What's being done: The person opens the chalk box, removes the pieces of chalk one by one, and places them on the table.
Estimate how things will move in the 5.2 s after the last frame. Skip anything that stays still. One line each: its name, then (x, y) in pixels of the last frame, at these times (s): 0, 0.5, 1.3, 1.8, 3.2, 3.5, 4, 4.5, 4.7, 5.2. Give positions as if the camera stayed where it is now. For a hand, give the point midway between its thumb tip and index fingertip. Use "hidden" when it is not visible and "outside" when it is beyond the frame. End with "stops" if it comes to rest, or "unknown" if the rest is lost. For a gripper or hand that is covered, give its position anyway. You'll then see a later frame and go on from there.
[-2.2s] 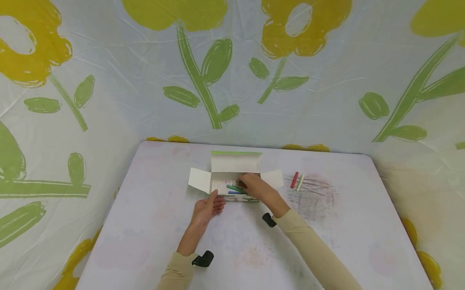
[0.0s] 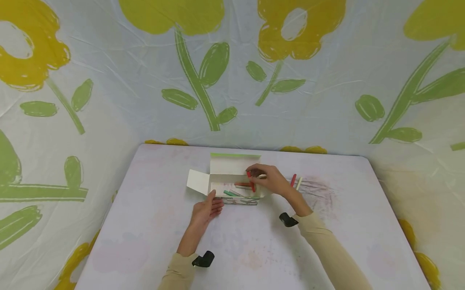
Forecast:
red chalk stick: (251, 181) (267, 169) (295, 171) (302, 180) (300, 187) stops
right hand: (256, 176) (276, 162) (307, 165) (314, 175) (312, 174) (309, 169) (292, 164) (268, 168) (260, 173) (246, 186)

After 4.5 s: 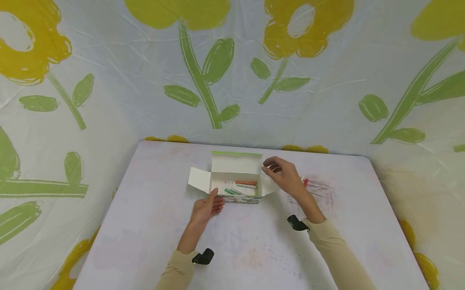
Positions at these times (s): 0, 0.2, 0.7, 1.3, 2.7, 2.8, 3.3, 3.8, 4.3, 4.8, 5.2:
white chalk stick: hidden hidden hidden hidden (248, 178) (250, 177) (261, 168) (282, 163) (301, 169) (309, 181) (311, 188)
right hand: (271, 167) (263, 172) (248, 185) (242, 191) (252, 175) (255, 173) (270, 164) (293, 157) (311, 164) (320, 175) (321, 183)

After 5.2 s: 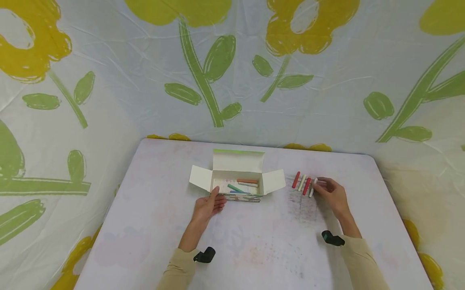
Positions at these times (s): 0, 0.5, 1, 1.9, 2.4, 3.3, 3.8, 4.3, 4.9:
green chalk stick: (235, 188) (235, 188) (235, 188) (235, 188) (235, 188) (233, 189) (237, 192) (239, 187) (252, 174)
right hand: (323, 182) (323, 181) (318, 171) (277, 163) (255, 175) (241, 188) (242, 190) (244, 185) (258, 170)

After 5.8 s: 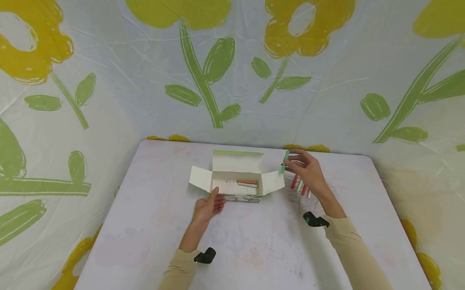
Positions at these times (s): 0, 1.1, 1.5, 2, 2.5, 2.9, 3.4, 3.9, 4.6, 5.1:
green chalk stick: (285, 162) (317, 180) (318, 188) stops
right hand: (295, 157) (328, 175) (329, 183) (327, 184) (325, 175) (315, 168) (297, 163) (272, 168) (247, 186) (243, 191)

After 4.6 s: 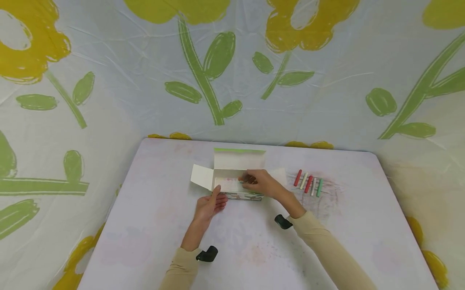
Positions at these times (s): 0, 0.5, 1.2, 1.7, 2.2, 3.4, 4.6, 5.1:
blue chalk stick: hidden hidden hidden (240, 185) (248, 179) (286, 169) (294, 193) (290, 199)
right hand: (249, 183) (245, 189) (245, 192) (246, 186) (252, 175) (295, 163) (305, 187) (298, 192)

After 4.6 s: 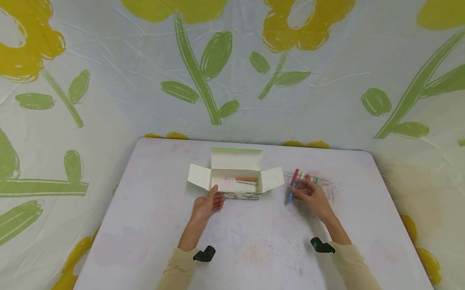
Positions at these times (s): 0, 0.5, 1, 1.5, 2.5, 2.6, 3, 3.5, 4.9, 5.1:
right hand: (301, 186) (295, 191) (299, 182) (295, 167) (253, 174) (250, 176) (240, 186) (242, 191) (257, 168) (264, 164)

